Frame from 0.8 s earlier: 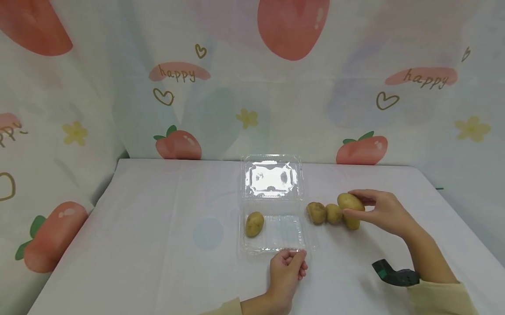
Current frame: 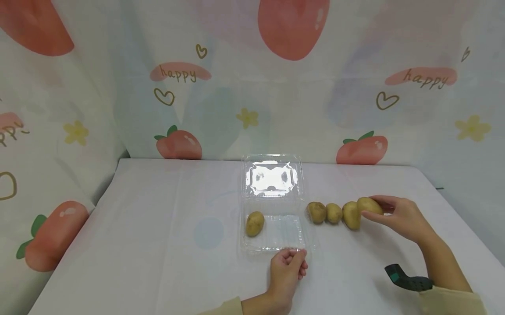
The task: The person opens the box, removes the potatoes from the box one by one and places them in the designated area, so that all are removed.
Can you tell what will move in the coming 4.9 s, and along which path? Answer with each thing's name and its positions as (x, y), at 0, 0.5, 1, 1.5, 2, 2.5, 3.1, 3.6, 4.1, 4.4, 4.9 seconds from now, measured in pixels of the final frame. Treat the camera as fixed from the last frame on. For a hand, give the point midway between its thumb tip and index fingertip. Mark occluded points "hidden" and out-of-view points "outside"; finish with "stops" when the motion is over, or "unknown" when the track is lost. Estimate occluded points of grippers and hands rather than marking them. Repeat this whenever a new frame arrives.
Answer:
oval yellow potato: (370, 207) (374, 211) (375, 214) (372, 217) stops
right hand: (374, 205) (378, 209) (380, 213) (378, 215) (378, 215) (378, 215) (379, 214) (387, 212) (377, 203) (361, 201) (336, 203)

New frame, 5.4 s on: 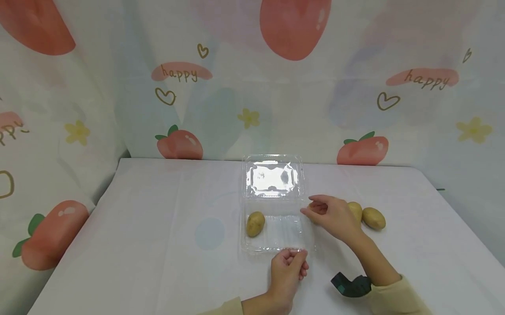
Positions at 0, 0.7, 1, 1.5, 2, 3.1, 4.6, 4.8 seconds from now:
rounded yellow potato: (256, 224) (256, 224) (256, 224) (256, 224) (256, 224) (256, 224) (294, 212) (302, 210)
right hand: (314, 205) (285, 215) (277, 218) (267, 224) (264, 225) (264, 227) (299, 214) (308, 212)

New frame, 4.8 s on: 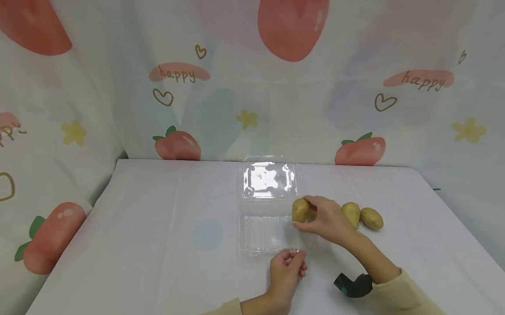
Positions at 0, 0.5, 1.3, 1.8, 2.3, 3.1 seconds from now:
rounded yellow potato: (301, 211) (323, 208) (361, 205) (385, 205) (396, 210) (391, 217)
right hand: (307, 212) (328, 210) (365, 207) (388, 208) (400, 214) (394, 221)

